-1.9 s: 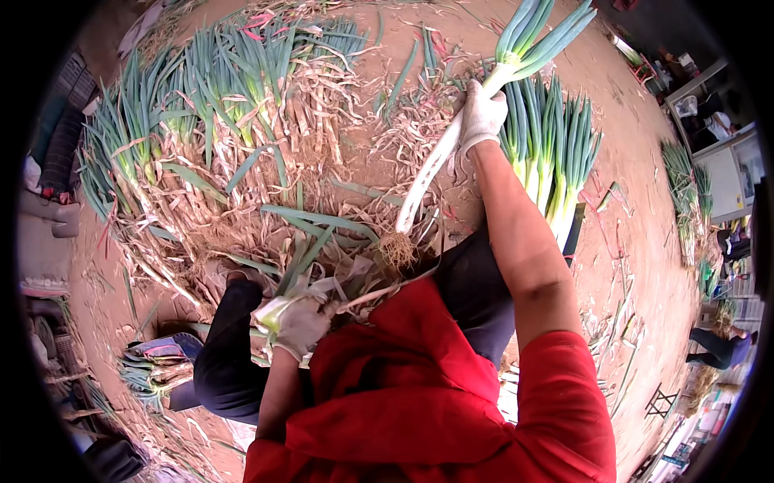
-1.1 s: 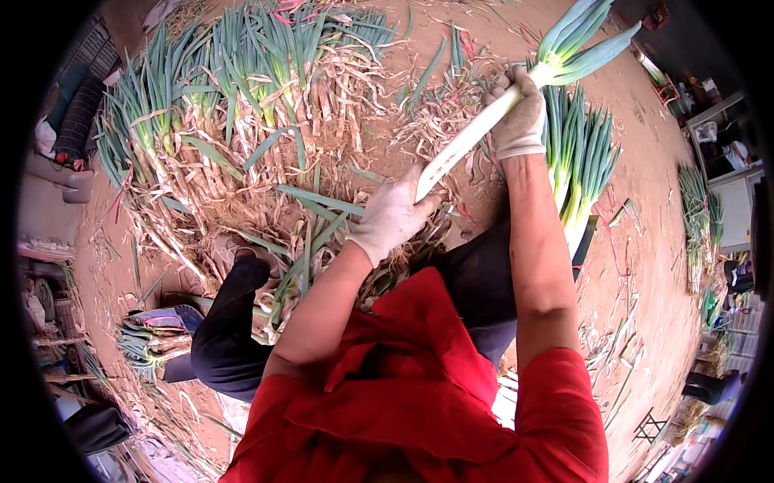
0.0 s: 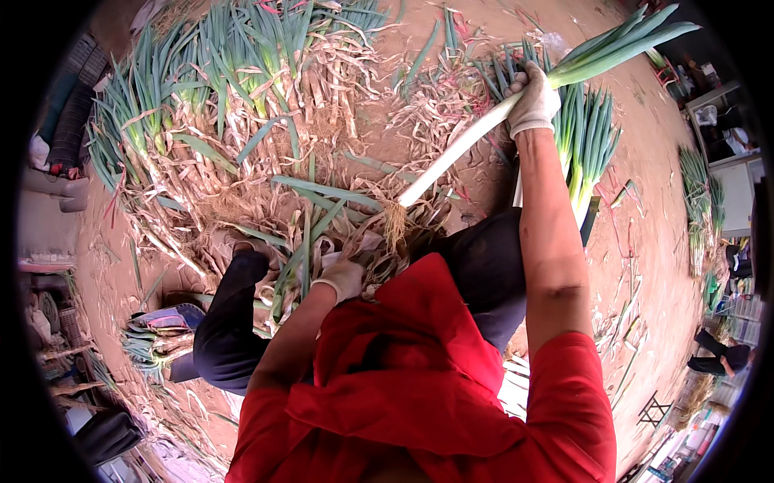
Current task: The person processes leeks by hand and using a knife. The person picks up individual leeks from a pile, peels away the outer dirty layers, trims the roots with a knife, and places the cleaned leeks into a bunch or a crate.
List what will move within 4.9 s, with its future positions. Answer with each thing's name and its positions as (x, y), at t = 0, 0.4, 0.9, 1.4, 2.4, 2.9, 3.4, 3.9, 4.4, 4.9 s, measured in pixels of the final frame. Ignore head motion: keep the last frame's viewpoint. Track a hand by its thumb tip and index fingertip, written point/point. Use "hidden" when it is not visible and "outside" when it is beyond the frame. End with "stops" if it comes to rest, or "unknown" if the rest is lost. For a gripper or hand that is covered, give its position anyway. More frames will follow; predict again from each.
thick white leek with roots: (518, 99) (489, 89) (458, 66) (565, 124) (560, 172) (546, 154) (546, 154) (546, 154) hidden hidden
short slender leek with dry skin: (345, 93) (345, 93) (345, 93) (345, 93) (345, 93) (345, 93) (349, 73) (381, 100) (453, 132) (380, 125)
left hand: (358, 281)/(358, 276) (414, 204)/(398, 195) (419, 218)/(414, 201) (334, 285)/(331, 282) (360, 241)/(360, 237) (353, 152)/(350, 146) (360, 126)/(353, 131) (394, 185)/(396, 190) (410, 295)/(406, 282) (375, 243)/(375, 239)
right hand: (528, 62)/(528, 65) (480, 56)/(485, 65) (445, 73)/(464, 71) (577, 74)/(578, 73) (536, 219)/(542, 221) (542, 229)/(554, 230) (547, 235)/(559, 236) (543, 219)/(555, 213) (458, 99)/(445, 106) (468, 125)/(468, 118)

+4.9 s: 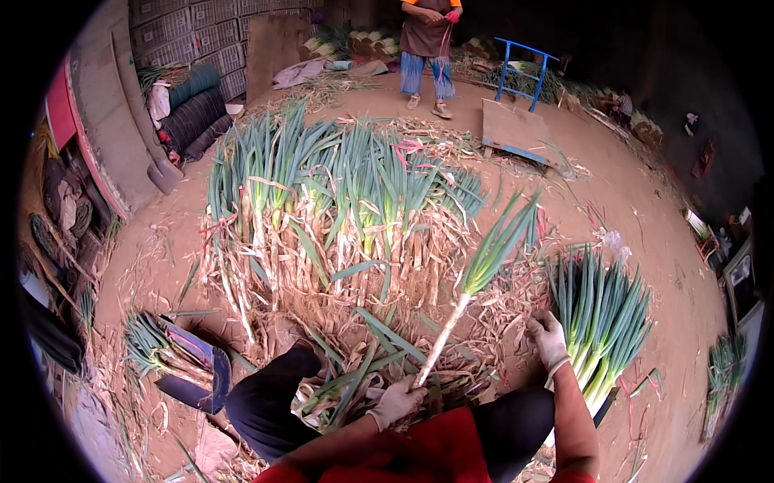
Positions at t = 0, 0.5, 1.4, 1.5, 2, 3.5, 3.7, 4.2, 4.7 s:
short slender leek with dry skin: (463, 303) (426, 344) stops
folding knife with dark strap: hidden hidden (527, 474) (545, 475) (548, 418) (539, 396) (541, 387) (569, 372) (555, 335)
left hand: (428, 391)/(428, 388) (375, 406)/(377, 404) (375, 391)/(380, 389) (373, 367)/(378, 364) (544, 414)/(546, 415) (503, 388)/(505, 387) (518, 405)/(515, 409) (517, 392)/(522, 392) (507, 383)/(513, 382)
right hand: (530, 321)/(530, 316) outside (538, 477)/(536, 471) (559, 477)/(555, 470) (519, 449)/(528, 448) (578, 383)/(575, 384) (577, 372)/(576, 372) (566, 376)/(561, 373) (555, 336)/(556, 337)

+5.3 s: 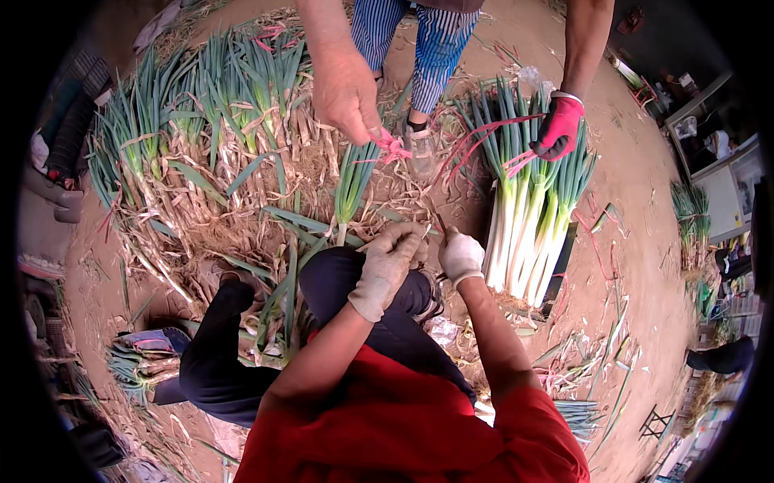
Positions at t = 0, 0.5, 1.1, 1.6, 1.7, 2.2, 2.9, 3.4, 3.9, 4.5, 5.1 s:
short slender leek with dry skin: (342, 223) (342, 223) (342, 223) (342, 223) (342, 223) (342, 223) (345, 228) (351, 187) (398, 170) (314, 156) (100, 364)
folding knife with dark strap: (446, 234) (506, 311) (508, 296) (472, 297) (471, 297) (481, 309) hidden hidden hidden hidden hidden
left hand: (418, 232)/(423, 227) (429, 258)/(435, 255) (483, 315)/(482, 312) (461, 297)/(462, 298) (462, 294)/(464, 296) (463, 288)/(466, 275) (347, 287)/(337, 284) (356, 250)/(361, 248) (372, 309)/(371, 306) (338, 298)/(331, 289) (137, 363)/(139, 364)
right hand: (445, 238)/(450, 238) (507, 308)/(502, 305) (528, 288)/(519, 280) (483, 303)/(484, 309) (481, 304)/(477, 307) (487, 309)/(483, 318) (508, 352)/(508, 351) (507, 184)/(501, 183) (401, 137)/(392, 134) (375, 114)/(352, 115) (337, 188)/(341, 184)

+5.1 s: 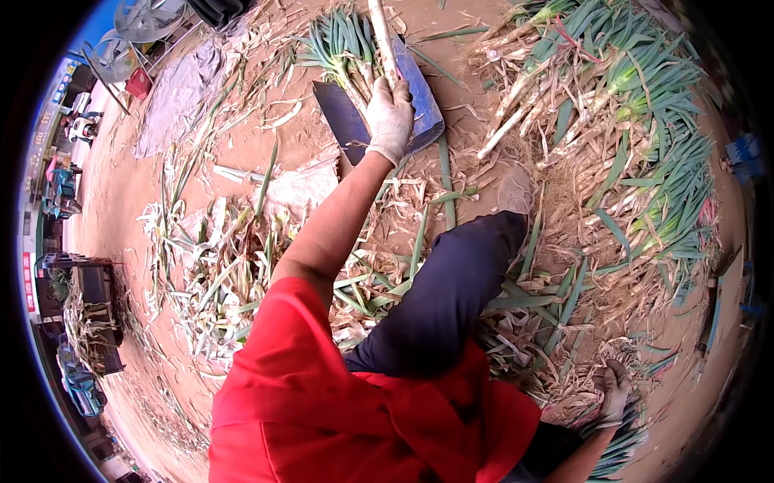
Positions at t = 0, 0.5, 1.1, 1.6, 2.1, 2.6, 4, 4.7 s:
short slender leek with dry skin: (376, 14) (338, 83) (345, 80) stops
long leek with spreading leaves: hidden hidden (679, 293) (679, 293) (680, 342) (698, 383) (629, 480) outside
left hand: (403, 89)/(398, 89) (378, 149)/(367, 149) (576, 227)/(579, 226) (591, 334)/(596, 330) (597, 323)/(612, 315) (602, 384)/(607, 365) (574, 401)/(597, 381) (565, 420)/(570, 419)
right hand: (611, 368)/(610, 363) (606, 384)/(608, 379) (603, 405)/(608, 398) (581, 441)/(592, 431) (578, 395)/(586, 388) (591, 395)/(585, 387) (619, 403)/(615, 396) (644, 415)/(639, 414)

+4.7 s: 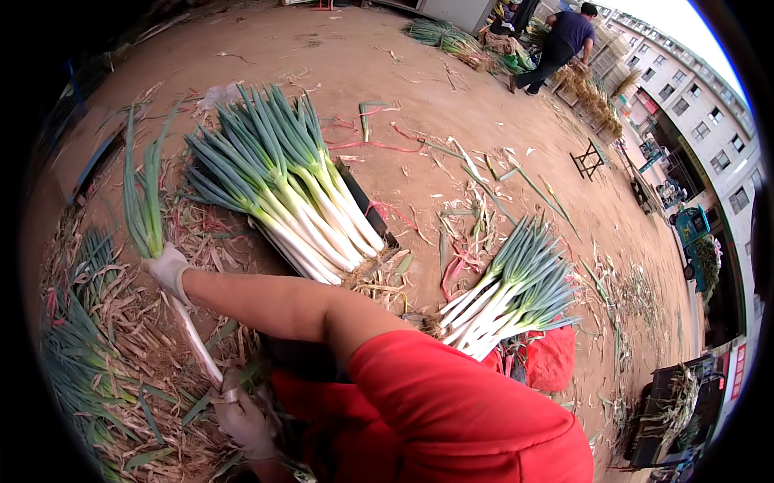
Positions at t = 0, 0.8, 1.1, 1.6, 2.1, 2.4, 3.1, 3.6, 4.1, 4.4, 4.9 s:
long leek with spreading leaves: (162, 273) (136, 314) (118, 357) (136, 328) (131, 331) (114, 374) (144, 314) (113, 390) (117, 382) (117, 391) (119, 394)
long green outer leek leaf: hidden (126, 201) (101, 240) (142, 279) hidden hidden hidden hidden hidden hidden hidden
left hand: (233, 393)/(227, 379) (215, 411)/(210, 409) (139, 295)/(139, 286) (197, 362)/(195, 364) (201, 389)/(191, 386) (160, 321)/(139, 318) (303, 446)/(297, 437) (185, 369)/(172, 367) (170, 363)/(166, 363) stops
right hand: (142, 271)/(152, 262) (143, 217)/(137, 222) (125, 251)/(119, 257) (144, 237)/(143, 241) (131, 241)/(128, 243) (114, 266)/(110, 270) (141, 212)/(139, 220) (115, 232)/(110, 251) (107, 244)/(105, 262) (104, 253)/(100, 271) (101, 264)/(100, 284)

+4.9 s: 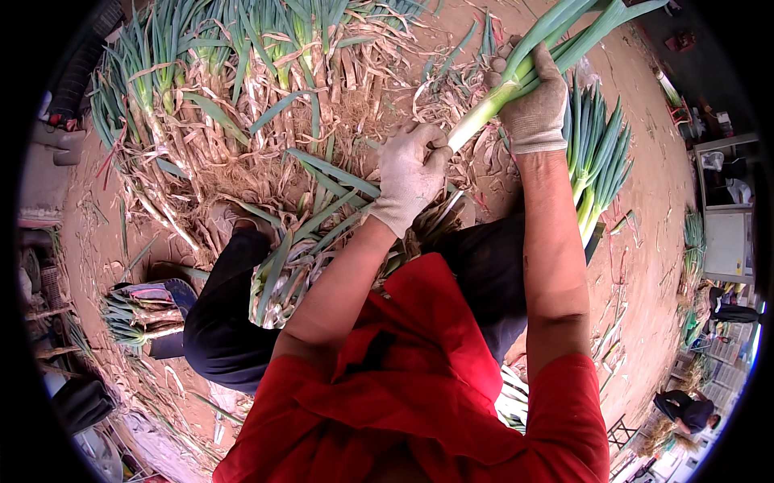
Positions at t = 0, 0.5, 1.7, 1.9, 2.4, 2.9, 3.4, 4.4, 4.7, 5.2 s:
long leek with spreading leaves: (491, 105) (489, 105) (528, 116) (516, 112) (510, 116) (493, 116) (478, 114) (528, 138) (528, 145) (543, 147)
left hand: (442, 148)/(439, 138) (446, 150)/(443, 137) (357, 199)/(352, 193) (457, 148)/(450, 135) (462, 130)/(461, 131) (456, 137)/(455, 130) (445, 130)/(445, 124) (495, 153)/(495, 134) (499, 160)/(498, 144) (504, 154)/(504, 141)
right hand: (545, 47)/(518, 43) (542, 48)/(516, 43) (602, 75)/(554, 49) (594, 67)/(543, 38) (589, 61)/(521, 30) (562, 49)/(505, 28) (542, 37)/(489, 36) (602, 72)/(561, 67) (606, 74)/(570, 68) (626, 91)/(591, 79)

